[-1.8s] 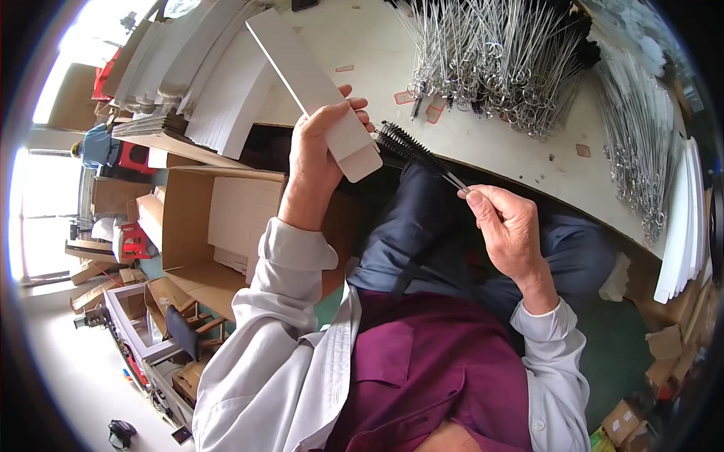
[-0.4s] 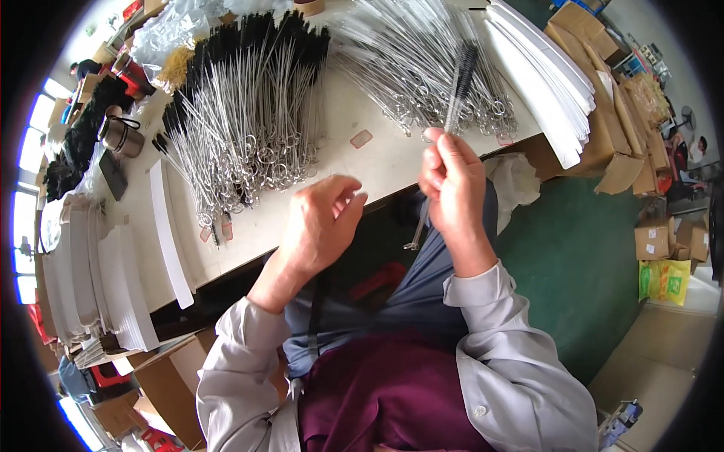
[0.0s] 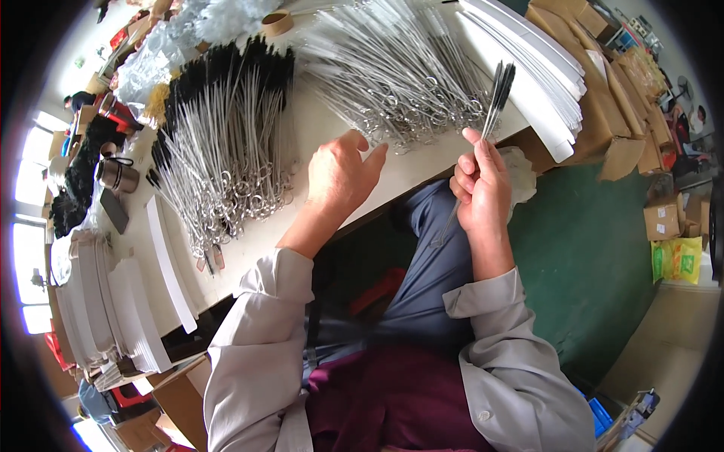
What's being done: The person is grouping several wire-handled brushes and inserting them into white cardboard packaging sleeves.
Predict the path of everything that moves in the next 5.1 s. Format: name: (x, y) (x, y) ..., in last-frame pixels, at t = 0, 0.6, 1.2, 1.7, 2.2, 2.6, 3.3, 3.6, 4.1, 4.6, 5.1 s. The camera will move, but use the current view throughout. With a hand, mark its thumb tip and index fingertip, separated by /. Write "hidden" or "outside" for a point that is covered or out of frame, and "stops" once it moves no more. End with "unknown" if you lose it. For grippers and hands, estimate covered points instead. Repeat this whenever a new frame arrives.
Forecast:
long white cardboard sleeve: (166, 266) (166, 266) (166, 266) (166, 266) (166, 266) (166, 266) (166, 266) (166, 266) (166, 266) (171, 258) (171, 280)
bunch of black-bristled wire brushes: (481, 141) (457, 126) (383, 128) (370, 128) (360, 118) (268, 185) (246, 254) (267, 256) (294, 256) (289, 265) (280, 309)
ring of white-bristled wire brushes: hidden (332, 113) (308, 137) (305, 178) (226, 277) (214, 310) (257, 309) (262, 283) (297, 260) (296, 270) (287, 311)
left hand: (381, 150)/(362, 150) (355, 153)/(346, 156) (319, 185)/(318, 189) (300, 262)/(294, 260) (119, 253)/(123, 247) (159, 269)/(172, 267) (170, 261)/(175, 260) (173, 234)/(178, 235) (239, 286)/(240, 280) (197, 280)/(180, 291) (189, 289)/(198, 270)
right hand: (484, 138)/(465, 133) (454, 121)/(439, 121) (379, 129)/(364, 143) (361, 126)/(352, 137) (354, 119)/(342, 135) (275, 195)/(269, 223) (258, 269)/(258, 290) (280, 269)/(276, 289) (298, 266)/(296, 276) (295, 272)/(298, 281) (291, 314)/(297, 323)

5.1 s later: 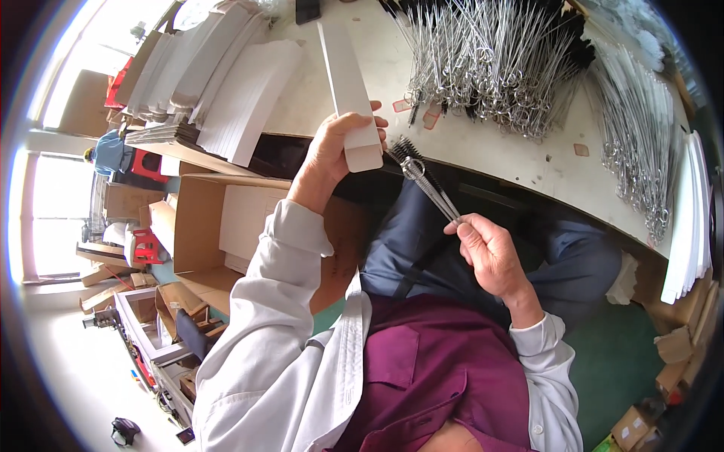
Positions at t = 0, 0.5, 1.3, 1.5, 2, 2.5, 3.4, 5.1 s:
long white cardboard sleeve: (350, 93) (341, 95) (348, 132) (390, 153) (406, 213) (419, 243) (421, 254) (418, 264)
bunch of black-bristled wire brushes: (450, 211) (448, 218) (438, 182) hidden hidden hidden hidden hidden
ring of white-bristled wire brushes: (455, 218) (459, 229) (460, 200) (477, 198) (483, 217) (489, 234) (490, 241) hidden
left hand: (365, 116)/(380, 110) (376, 118)/(391, 112) (378, 134)/(398, 133) (426, 165)/(451, 164) (433, 246)/(458, 193) (441, 253)/(447, 223) (447, 264)/(446, 242) (450, 275)/(452, 244)
right hand: (461, 224)/(449, 234) (459, 230)/(452, 243) (476, 231)/(483, 227) (462, 197)/(470, 191) (466, 232)/(472, 226) (505, 222)/(502, 219) (506, 228)/(509, 223) (480, 244)/(480, 233)

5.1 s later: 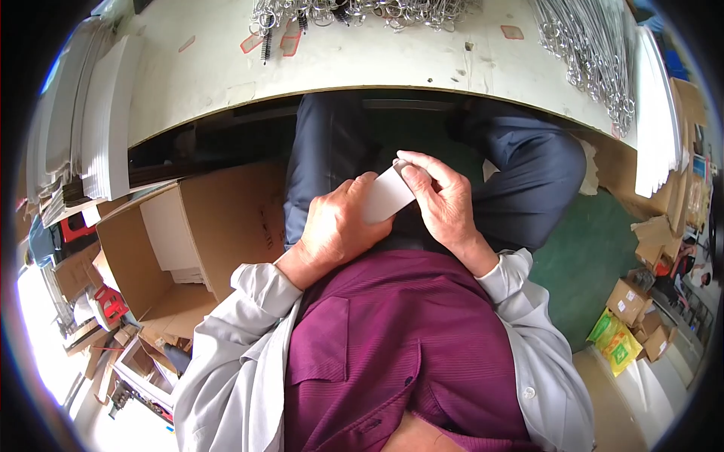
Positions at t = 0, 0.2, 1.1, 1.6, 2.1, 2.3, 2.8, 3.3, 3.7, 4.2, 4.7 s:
long white cardboard sleeve: (337, 220) (339, 224) (338, 224) (341, 224) (342, 225) (343, 225) (344, 220) (362, 216) stops
left hand: (383, 215)/(372, 178) (383, 218)/(375, 182) (377, 221)/(375, 178) (380, 224)/(381, 183) (380, 225)/(383, 184) (379, 225)/(381, 184) (385, 220)/(380, 168) (396, 224)/(398, 169) (397, 219)/(399, 174) (393, 210)/(386, 173) (388, 212)/(380, 173)
right hand: (406, 170)/(402, 156) (408, 179)/(406, 163) (411, 176)/(420, 178) (421, 179)/(427, 180) (423, 184)/(432, 190) (422, 188)/(431, 194) (423, 194)/(410, 181) (418, 189)/(415, 170) (415, 190)/(410, 180) (397, 178)/(401, 185) (400, 182)/(401, 187)

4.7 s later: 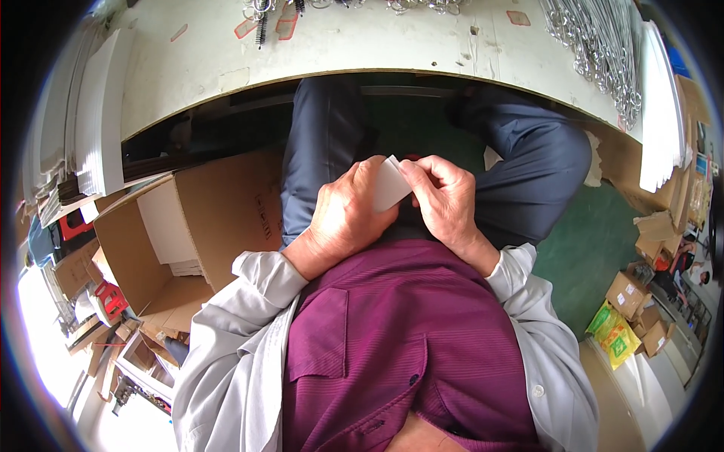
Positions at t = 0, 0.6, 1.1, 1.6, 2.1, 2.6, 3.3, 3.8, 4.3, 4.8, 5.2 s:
long white cardboard sleeve: (362, 206) (348, 194) (190, 151) (114, 92) (119, 99) stops
long white cardboard sleeve: hidden hidden hidden hidden (671, 110) (671, 109) (413, 63) (369, 79) (374, 87) (371, 101) (387, 85)
left hand: (390, 199)/(382, 159) (385, 182)/(368, 144) (202, 143)/(191, 130) (118, 85)/(107, 74) (273, 88)/(268, 48) (333, 82)/(340, 42) (470, 108)/(511, 49) (417, 97)/(446, 47) (418, 117)/(450, 66) (428, 126)/(451, 75) (393, 116)/(407, 54)
right hand: (402, 168)/(404, 174) (387, 172)/(380, 144) (401, 127)/(392, 114) (598, 130)/(608, 125) (636, 153)/(655, 147) (654, 165)/(671, 159) (515, 126)/(522, 76) (475, 108)/(511, 77) (513, 106)/(497, 113) (474, 133)/(500, 80) (472, 122)/(485, 71)

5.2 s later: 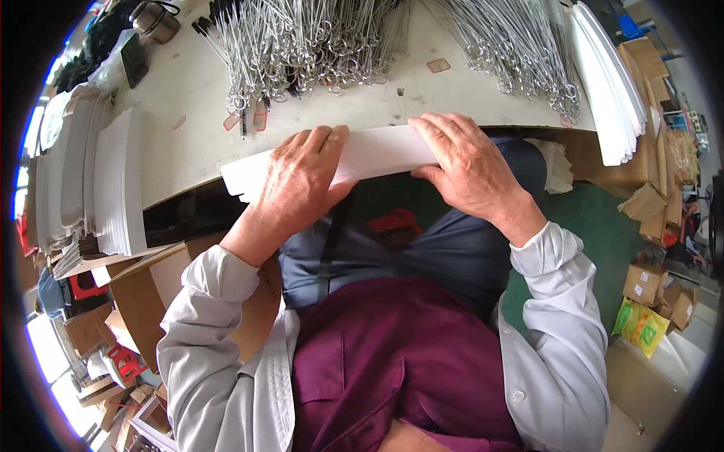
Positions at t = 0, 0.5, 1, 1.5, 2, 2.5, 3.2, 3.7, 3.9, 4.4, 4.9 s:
long white cardboard sleeve: (342, 156) (332, 141) (340, 125) (345, 129) (331, 186) (328, 212) (330, 230) (338, 233) (339, 235) (339, 242) (343, 247)
left hand: (351, 180)/(350, 128) (334, 164)/(327, 113) (349, 144)/(335, 103) (280, 167)/(278, 127) (297, 220)/(295, 170) (357, 213)/(338, 168) (366, 228)/(359, 177) (372, 227)/(370, 180) (374, 231)/(373, 193) (378, 236)/(360, 194) (377, 239)/(363, 205)
right hand: (415, 170)/(413, 124) (400, 153)/(393, 107) (406, 132)/(395, 93) (421, 137)/(422, 90) (425, 152)/(407, 131) (393, 185)/(403, 154) (375, 207)/(374, 207) (376, 211)/(379, 200) (381, 210)/(391, 180) (372, 210)/(375, 217) (376, 207)/(380, 219)

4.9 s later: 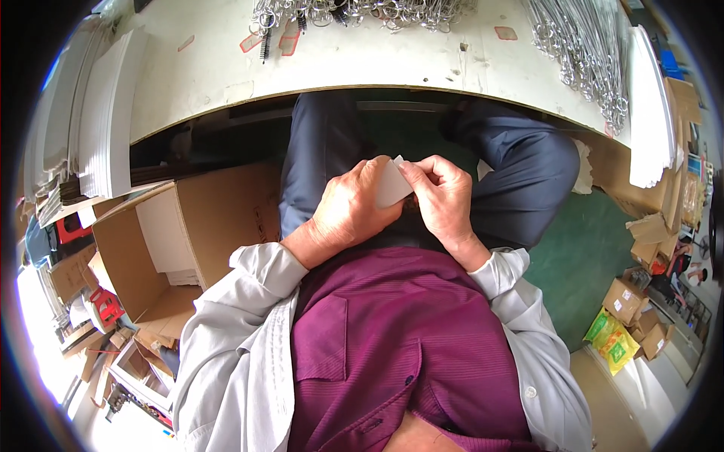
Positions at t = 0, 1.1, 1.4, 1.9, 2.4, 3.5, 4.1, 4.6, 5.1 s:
long white cardboard sleeve: (362, 203) (204, 136) (173, 90) (178, 68) stops
bunch of black-bristled wire brushes: hidden hidden hidden outside outside outside (590, 53) (584, 65) (557, 16)
ring of white-bristled wire brushes: hidden hidden hidden hidden hidden hidden hidden (525, 7) outside
left hand: (396, 199)/(388, 159) (237, 99)/(205, 94) (213, 7)/(188, 7) outside (299, 20)/(286, 14) (229, 11)/(219, 10) (483, 76)/(497, 61) (528, 56)/(519, 54) (538, 54)/(544, 53)
right hand: (404, 163)/(405, 177) (426, 99)/(425, 88) (442, 66)/(442, 60) (445, 65)/(446, 61) (446, 65)/(448, 62) unknown

